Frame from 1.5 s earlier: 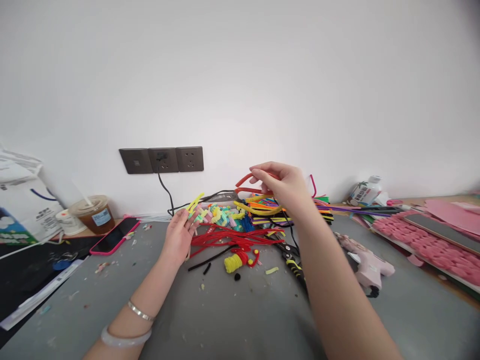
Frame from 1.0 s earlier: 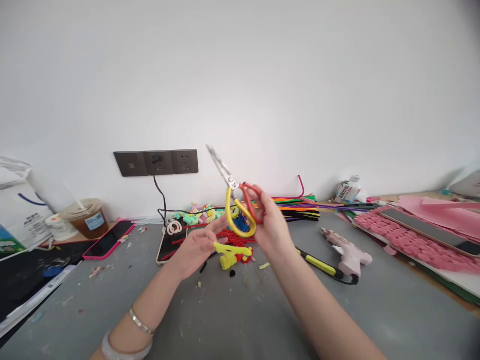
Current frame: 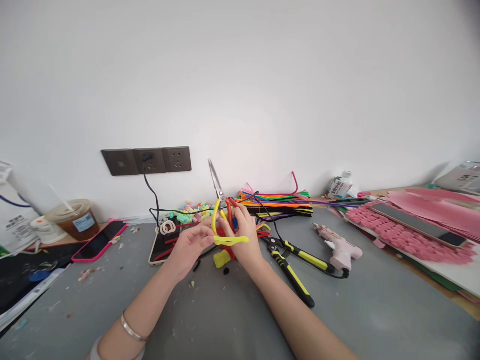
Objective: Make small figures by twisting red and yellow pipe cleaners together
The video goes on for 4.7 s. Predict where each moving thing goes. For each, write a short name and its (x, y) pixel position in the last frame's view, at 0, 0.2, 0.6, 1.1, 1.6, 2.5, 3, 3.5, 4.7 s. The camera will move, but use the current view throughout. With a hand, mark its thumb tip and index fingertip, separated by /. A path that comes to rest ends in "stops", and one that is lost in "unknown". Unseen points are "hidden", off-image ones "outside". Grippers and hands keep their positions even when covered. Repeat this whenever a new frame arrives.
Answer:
scissors with red and yellow handles: (222, 203) (241, 194) (263, 201) (240, 215) (227, 226) (224, 231) (227, 229) (227, 231) (230, 227)
short yellow pipe cleaner: (230, 241) (212, 214) (187, 203) (167, 193) (190, 203) (191, 207) (198, 207) (198, 209) (203, 209)
left hand: (215, 235)/(212, 241) (199, 220)/(198, 222) (180, 212)/(176, 213) (162, 205)/(158, 207) (181, 212)/(177, 211) (183, 214)/(182, 214) (190, 219)/(191, 220) stops
right hand: (223, 219)/(225, 220) (238, 210)/(237, 214) (245, 204)/(247, 205) (246, 205)/(231, 227) (237, 213)/(219, 245) (233, 214)/(222, 252) (235, 211)/(226, 251) (232, 213)/(229, 253) (230, 217)/(233, 248)

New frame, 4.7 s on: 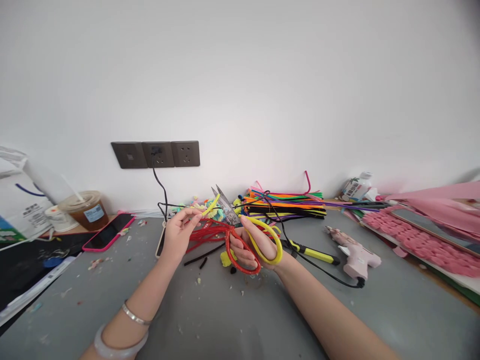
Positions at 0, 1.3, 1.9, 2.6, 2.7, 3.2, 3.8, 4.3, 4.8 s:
scissors with red and yellow handles: (240, 226) (236, 203) (222, 210) (226, 207) stops
short yellow pipe cleaner: (211, 205) (181, 199) (186, 200) (191, 202) (191, 203) (193, 203) (193, 202) (193, 203) (199, 204)
pink hot glue gun: (356, 256) (356, 256) (356, 256) (356, 256) (349, 251) (363, 263) stops
left hand: (201, 215)/(201, 217) (179, 202)/(177, 208) (183, 204)/(181, 208) (188, 207)/(185, 210) (188, 207)/(185, 210) (190, 207)/(187, 211) (190, 207)/(186, 210) (190, 208)/(187, 210) (195, 211)/(191, 214)
right hand: (240, 215)/(242, 247) (240, 207)/(239, 200) (231, 209)/(227, 201) (298, 236)/(295, 233) (328, 245)/(326, 246) (346, 263)/(346, 271) (331, 228)/(332, 217) (291, 206)/(294, 200) (237, 224)/(237, 224)

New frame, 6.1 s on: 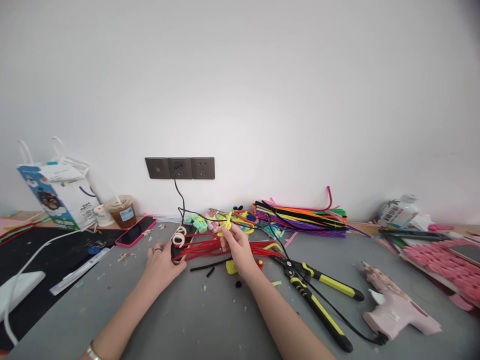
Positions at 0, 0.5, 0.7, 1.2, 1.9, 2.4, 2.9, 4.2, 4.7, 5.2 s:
short yellow pipe cleaner: (227, 222) (232, 220) (239, 219) (228, 227) (224, 232) (226, 227) (231, 229) (238, 236) stops
left hand: (181, 259)/(176, 244) (206, 245)/(204, 243) (234, 229)/(233, 224) (219, 224)/(218, 226) (228, 233)/(227, 234) (220, 224)/(219, 226) (226, 231)/(226, 235) (236, 238)/(238, 247) stops
right hand: (223, 226)/(219, 233) (229, 226)/(224, 234) (234, 227)/(237, 238) (238, 228)/(239, 237) (235, 226)/(234, 232) (234, 225)/(231, 226) (234, 224)/(235, 233) (239, 228)/(241, 235) (238, 229)/(240, 235) (236, 232)/(241, 238)

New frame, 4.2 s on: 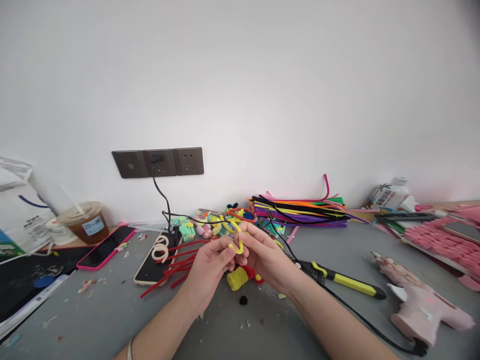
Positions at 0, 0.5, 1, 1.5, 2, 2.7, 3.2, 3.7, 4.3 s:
left hand: (236, 246)/(240, 258) (237, 245)/(239, 256) (237, 244)/(238, 260) (238, 247)/(237, 264) (239, 249)/(237, 266) (230, 243)/(229, 245) (226, 236)/(223, 248) (230, 239)/(226, 253) (228, 247)/(227, 247)
right hand: (240, 232)/(242, 241) (238, 234)/(240, 240) (235, 238)/(241, 244) (237, 242)/(240, 245) (236, 250)/(239, 250) (234, 239)/(237, 245) (232, 240)/(238, 247) (232, 242)/(237, 246) (233, 238)/(240, 248)

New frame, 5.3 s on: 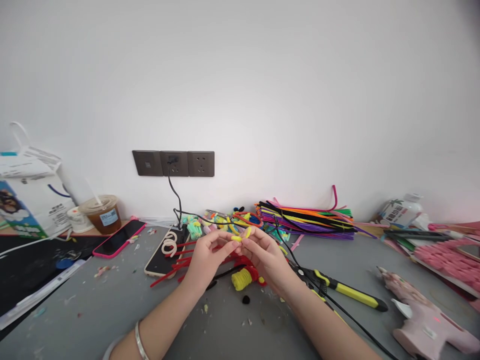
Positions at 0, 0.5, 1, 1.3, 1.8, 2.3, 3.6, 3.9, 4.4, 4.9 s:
short yellow pipe cleaner: (241, 236) (239, 241) (241, 246) (240, 240) (241, 248) (244, 275) (243, 254) (239, 247) (242, 253) (240, 244)
left hand: (237, 240)/(236, 244) (234, 236)/(234, 247) (238, 238)/(231, 253) (239, 241)/(236, 247) (244, 248)/(236, 261) (251, 291)/(242, 294) (247, 252)/(228, 261) (245, 249)/(231, 256) (242, 245)/(234, 255) (242, 247)/(233, 253)
right hand: (244, 238)/(246, 242) (239, 244)/(241, 249) (238, 247)/(242, 250) (241, 243)/(246, 245) (245, 249)/(245, 252) (245, 279)/(242, 275) (246, 258)/(245, 255) (245, 247)/(247, 249) (247, 243)/(249, 252) (242, 247)/(246, 251)

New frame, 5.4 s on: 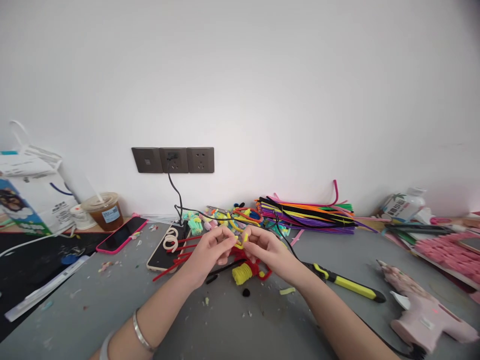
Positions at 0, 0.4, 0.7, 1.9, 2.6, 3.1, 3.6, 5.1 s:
left hand: (239, 236)/(232, 246) (235, 232)/(230, 238) (236, 233)/(231, 238) (244, 239)/(235, 249) (244, 240)/(235, 251) (245, 243)/(239, 255) (246, 242)/(239, 257) (240, 246)/(242, 250)
right hand: (241, 242)/(249, 247) (243, 241)/(248, 245) (248, 234)/(251, 240) (244, 245)/(246, 244) (245, 247)/(246, 244) (243, 250)/(245, 248) (244, 249)/(247, 249) (245, 238)/(247, 245)

